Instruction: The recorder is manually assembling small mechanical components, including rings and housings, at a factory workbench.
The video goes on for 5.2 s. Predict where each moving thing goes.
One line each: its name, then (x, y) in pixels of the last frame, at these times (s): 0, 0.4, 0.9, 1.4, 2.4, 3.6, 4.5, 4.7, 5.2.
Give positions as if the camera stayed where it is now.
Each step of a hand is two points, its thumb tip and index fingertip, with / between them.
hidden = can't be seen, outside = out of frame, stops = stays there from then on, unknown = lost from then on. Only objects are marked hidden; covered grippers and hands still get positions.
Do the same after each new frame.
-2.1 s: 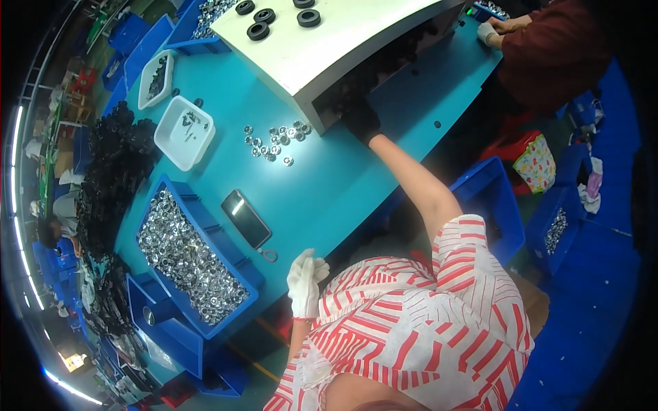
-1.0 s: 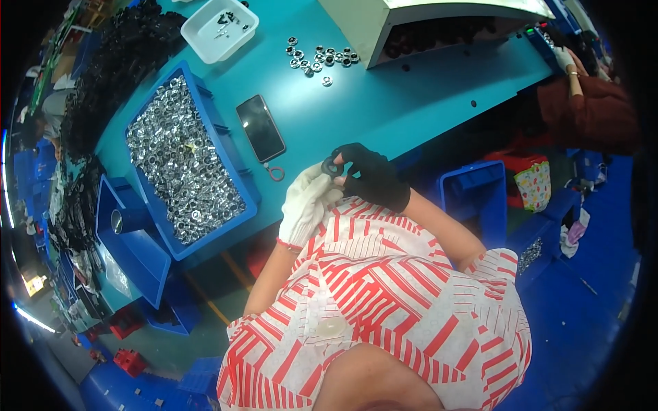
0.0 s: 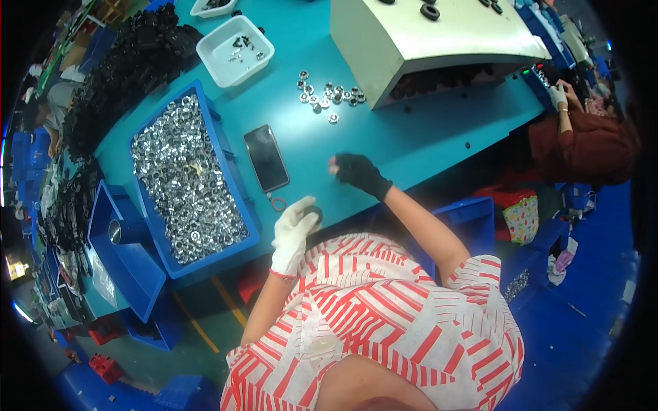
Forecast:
black rubber ring: (313, 215) (300, 213) (323, 193) (330, 214) (333, 228) (333, 221) stops
chrome hub insert: (333, 118) (335, 135) (336, 184) hidden hidden hidden hidden hidden (333, 220)
left hand: (315, 215)/(313, 201) (296, 214)/(299, 200) (319, 200)/(321, 186) (335, 220)/(329, 202) (339, 236)/(332, 216) (336, 224)/(333, 211) (331, 220)/(330, 209) (334, 224)/(328, 211) (333, 224)/(333, 209)
right hand: (333, 171)/(333, 163) (338, 135)/(337, 132) (343, 192)/(342, 174) (340, 224)/(338, 209) (340, 234)/(341, 220) (342, 229)/(342, 215) (339, 227)/(337, 209) (341, 230)/(339, 214) (338, 232)/(339, 215)

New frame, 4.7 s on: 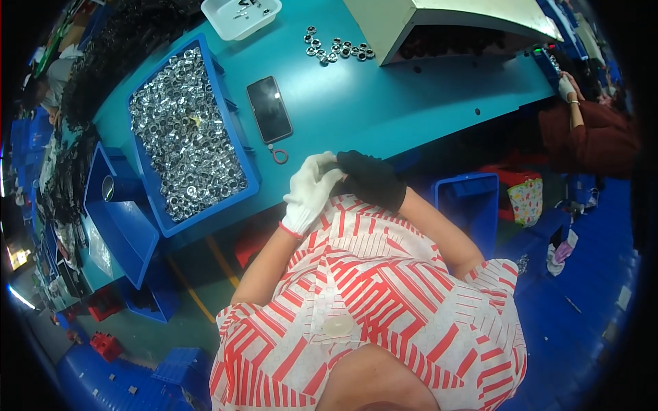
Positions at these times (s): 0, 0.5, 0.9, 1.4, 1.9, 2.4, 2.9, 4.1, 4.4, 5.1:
black rubber ring: (330, 167) (335, 166) (331, 169) (335, 165) (333, 169) (331, 167) (336, 163) (331, 171) (331, 172) (346, 168)

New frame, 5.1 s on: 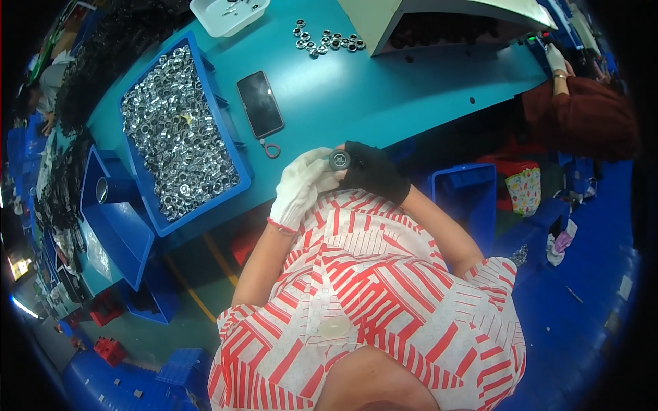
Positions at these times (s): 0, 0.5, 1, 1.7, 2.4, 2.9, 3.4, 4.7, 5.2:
black rubber ring: (339, 159) (374, 162) hidden hidden hidden hidden hidden hidden hidden
chrome hub insert: (339, 159) (374, 163) hidden hidden hidden hidden hidden hidden hidden
black rubber ring: hidden hidden hidden hidden (364, 93) (342, 124) (330, 133) (307, 137) (312, 142)
chrome hub insert: hidden hidden hidden hidden hidden hidden hidden (346, 74) (344, 96)
left hand: (328, 162)/(335, 152) (333, 159)/(335, 154) (330, 166)/(331, 163) (340, 162)/(339, 160) (338, 161)/(338, 158) (332, 127)/(335, 121) (317, 134)/(329, 130) (299, 136)/(303, 130) (303, 143)/(307, 135)
right hand: (339, 177)/(340, 156) (384, 150)/(370, 169) (389, 161)/(385, 165) (395, 42)/(397, 33) (366, 99)/(368, 87) (355, 113)/(344, 131) (338, 128)/(333, 139) (351, 74)/(348, 69) (346, 96)/(346, 91)

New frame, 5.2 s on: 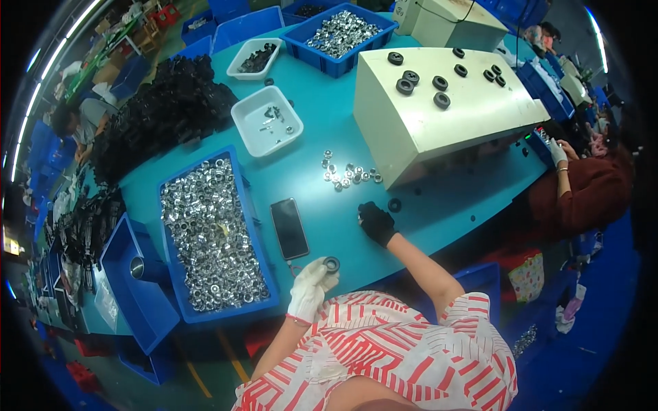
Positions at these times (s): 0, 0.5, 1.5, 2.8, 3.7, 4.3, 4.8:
black rubber ring: (331, 264) (329, 254) (333, 267) (333, 255) (329, 248) (332, 267) (333, 265)
chrome hub insert: (360, 219) (340, 248) hidden hidden (329, 248) hidden hidden
left hand: (324, 266)/(327, 257) (322, 258)/(324, 248) (339, 273)/(327, 253) (333, 257)/(336, 253) (326, 253)/(330, 244) (336, 268)/(335, 257) (334, 267)/(332, 259)
right hand: (362, 219)/(362, 215) (345, 255)/(345, 238) (339, 278)/(338, 260) (339, 267)/(337, 252) (339, 252)/(333, 240) (343, 277)/(334, 256) (339, 280)/(336, 264)

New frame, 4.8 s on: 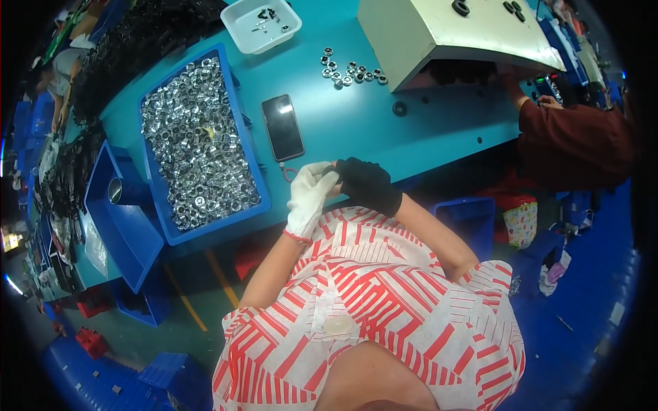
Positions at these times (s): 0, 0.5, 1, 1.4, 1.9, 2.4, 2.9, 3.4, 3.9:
black rubber ring: (332, 171) (336, 172) (333, 176) (339, 176) (361, 186) (383, 196) (391, 214) hidden hidden
black rubber ring: (400, 109) (400, 109) (400, 109) (400, 109) (400, 109) (400, 109) (400, 109) (400, 109) (390, 119)
chrome hub insert: hidden (336, 172) hidden hidden hidden (384, 196) (392, 214) hidden hidden
left hand: (334, 172)/(331, 164) (334, 177)/(338, 166) (335, 179)/(335, 169) (339, 181)/(343, 171) (364, 195)/(360, 174) (384, 194)/(384, 190) (366, 194)/(364, 190) (344, 189)/(342, 184) (342, 193)/(340, 187)
right hand: (339, 188)/(336, 168) (348, 177)/(341, 160) (343, 191)/(337, 171) (348, 183)/(342, 171) (369, 187)/(364, 186) (381, 209)/(389, 192) (385, 218)/(398, 206) (403, 179)/(409, 172) (384, 123)/(384, 118)

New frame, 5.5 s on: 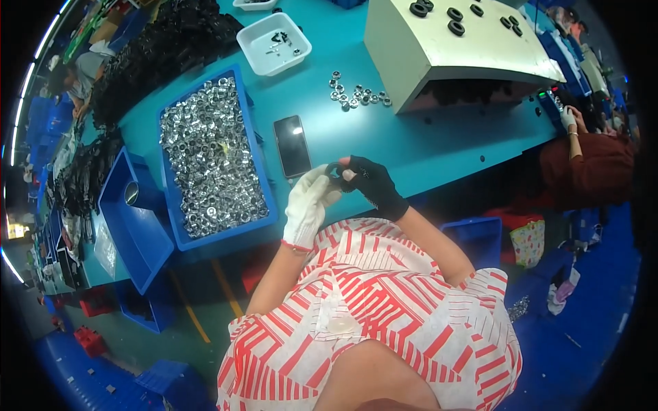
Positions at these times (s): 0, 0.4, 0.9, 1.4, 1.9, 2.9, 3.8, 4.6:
black rubber ring: (335, 171) (331, 184) (331, 189) (325, 192) (308, 199) (330, 197) (341, 184) (340, 183)
chrome hub insert: hidden hidden hidden hidden (346, 113) (349, 147) (348, 181) (344, 182)
left hand: (324, 176)/(333, 167) (323, 184)/(331, 176) (321, 190)/(335, 179) (319, 191)/(330, 181) (303, 201)/(308, 192) (321, 196)/(327, 187) (331, 186)/(337, 177) (332, 188)/(340, 178)
right hand: (348, 173)/(341, 161) (345, 191)/(340, 175) (344, 201)/(339, 179) (342, 199)/(335, 180) (350, 113)/(348, 108) (353, 149)/(351, 144) (355, 188)/(352, 171) (351, 192)/(351, 176)

